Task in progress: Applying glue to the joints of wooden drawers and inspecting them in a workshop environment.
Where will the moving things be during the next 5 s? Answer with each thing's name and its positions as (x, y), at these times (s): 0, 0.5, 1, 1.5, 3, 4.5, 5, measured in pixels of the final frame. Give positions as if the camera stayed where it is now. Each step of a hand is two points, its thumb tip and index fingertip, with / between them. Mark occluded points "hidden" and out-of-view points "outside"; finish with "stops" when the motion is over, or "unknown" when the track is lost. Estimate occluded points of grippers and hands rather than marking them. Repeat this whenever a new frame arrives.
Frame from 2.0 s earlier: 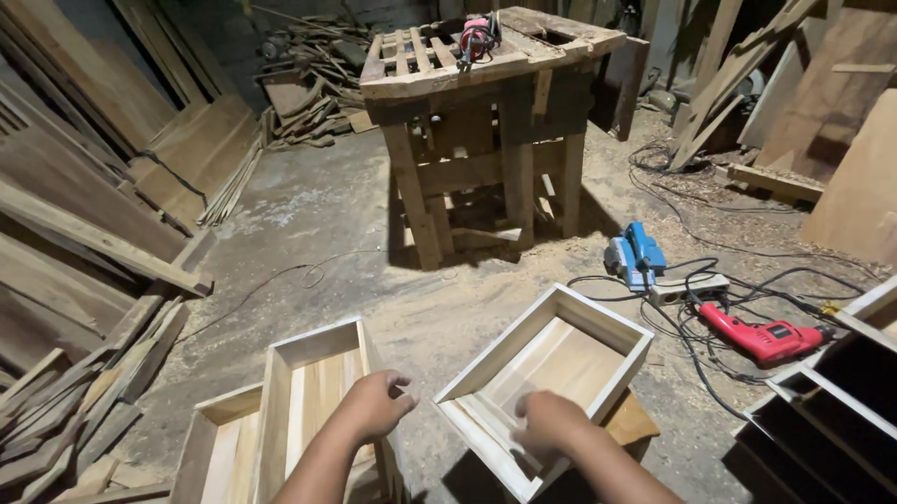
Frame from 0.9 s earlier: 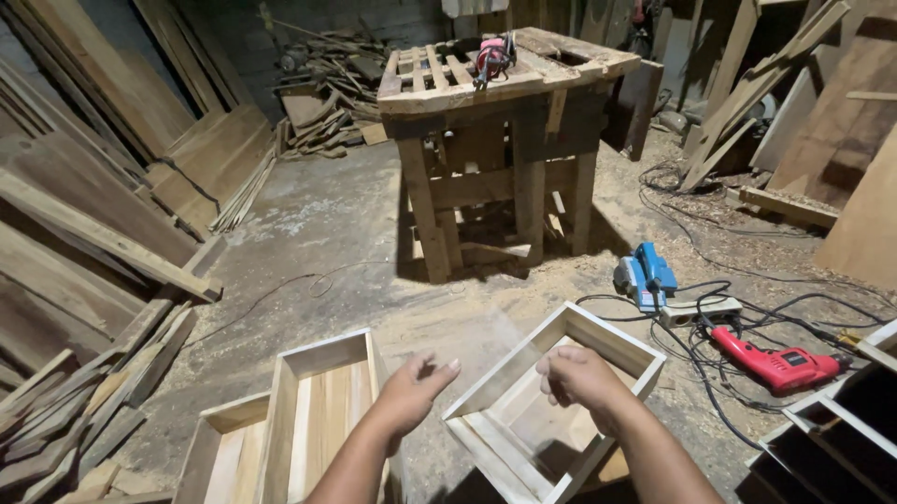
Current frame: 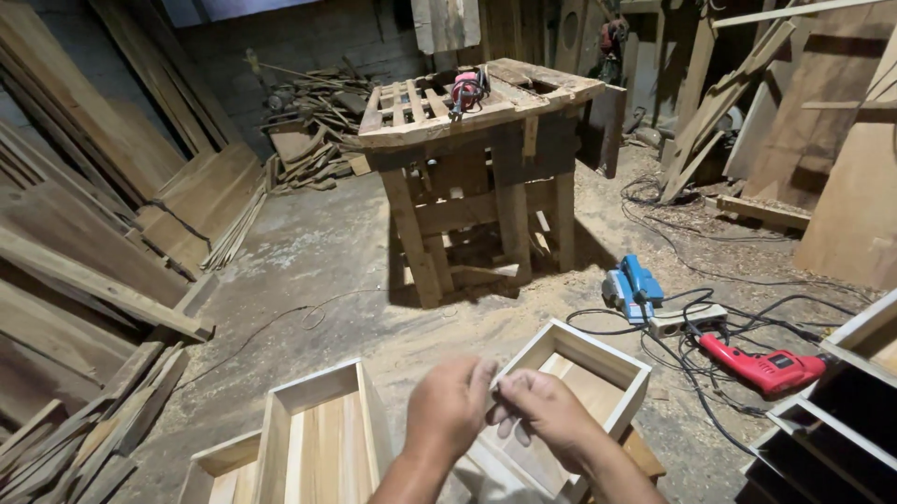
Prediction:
clear plastic bag: (493, 399) (461, 378) (464, 396) (490, 345) (536, 428) (516, 343) (512, 347)
left hand: (486, 364)/(483, 374) (429, 313)/(421, 355) (465, 336)/(450, 383) (586, 427)/(571, 358) (489, 488)/(475, 493) (499, 427)/(489, 384) (485, 402)/(492, 428)
right hand: (506, 381)/(499, 398) (480, 424)/(493, 443) (500, 392)/(469, 406) (572, 343)/(527, 319) (637, 330)/(608, 327) (550, 369)/(520, 372) (546, 373)/(522, 368)

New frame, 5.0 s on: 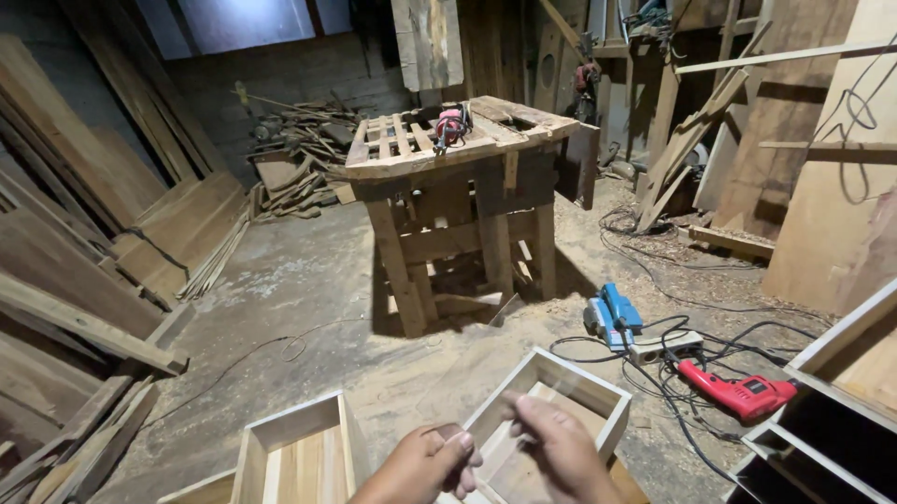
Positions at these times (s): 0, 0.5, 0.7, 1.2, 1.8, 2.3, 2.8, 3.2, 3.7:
clear plastic bag: (493, 378) (495, 378) (493, 412) (500, 452) (469, 390) (481, 402) (468, 386) (481, 440) (499, 439)
left hand: (467, 436)/(474, 462) (471, 433)/(480, 460) (484, 452)/(494, 448) (450, 485)/outside (492, 453)/(500, 482) (463, 461)/(458, 501) (465, 450)/(462, 492) (472, 466)/(456, 490) (483, 452)/(492, 473)
right hand: (527, 404)/(503, 399) (528, 415)/(500, 390) (498, 432)/(478, 422) (624, 364)/(591, 383) (508, 422)/(483, 415) (596, 378)/(567, 390) (526, 411)/(502, 417) (517, 443)/(494, 445) (525, 415)/(498, 411)

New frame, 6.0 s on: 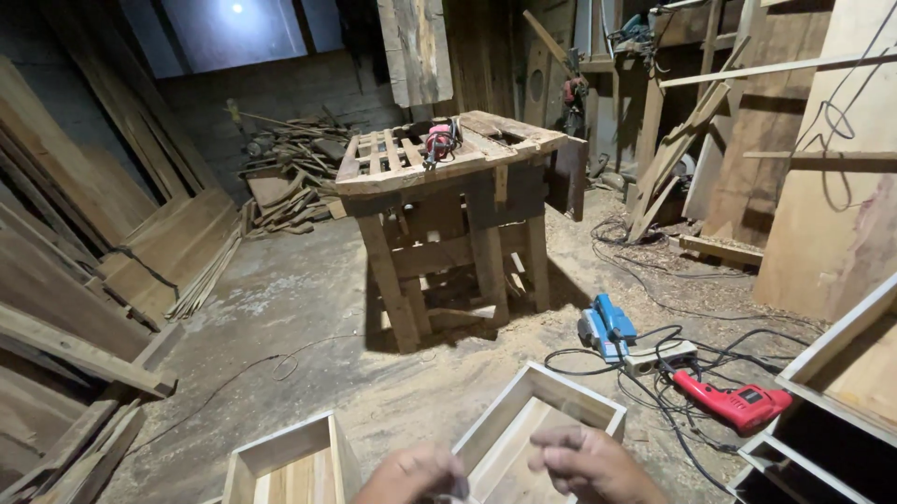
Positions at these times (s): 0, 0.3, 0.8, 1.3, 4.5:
clear plastic bag: (484, 441) (483, 440) (454, 407) (455, 419) (462, 476)
left hand: (448, 459)/(460, 477) (481, 461)/(494, 496) (463, 471)/(476, 494) (459, 474)/outside outside
right hand: (549, 457)/(536, 443) (502, 450)/(490, 431) (596, 396)/(547, 389) (569, 409)/(532, 407) (525, 441)/(508, 429)

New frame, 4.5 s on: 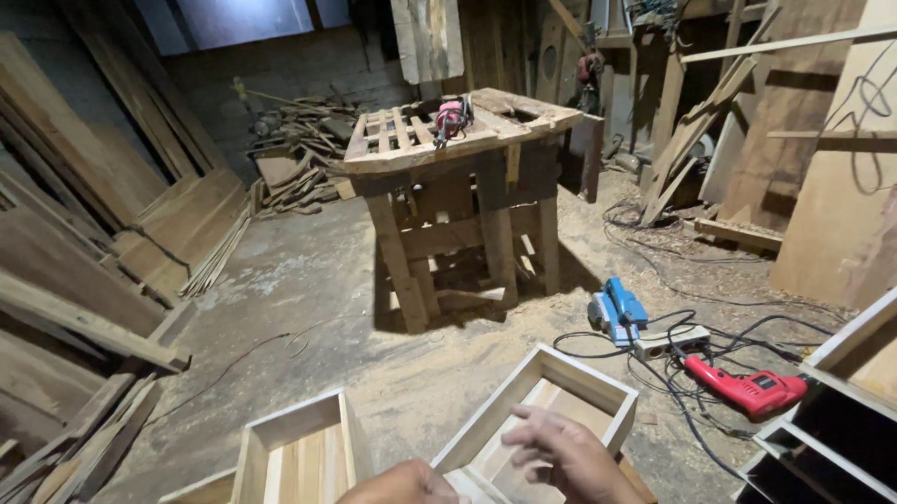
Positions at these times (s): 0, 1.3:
left hand: (453, 502)/outside (437, 453)/(432, 449)
right hand: (533, 422)/(516, 409) (508, 470)/(511, 467)

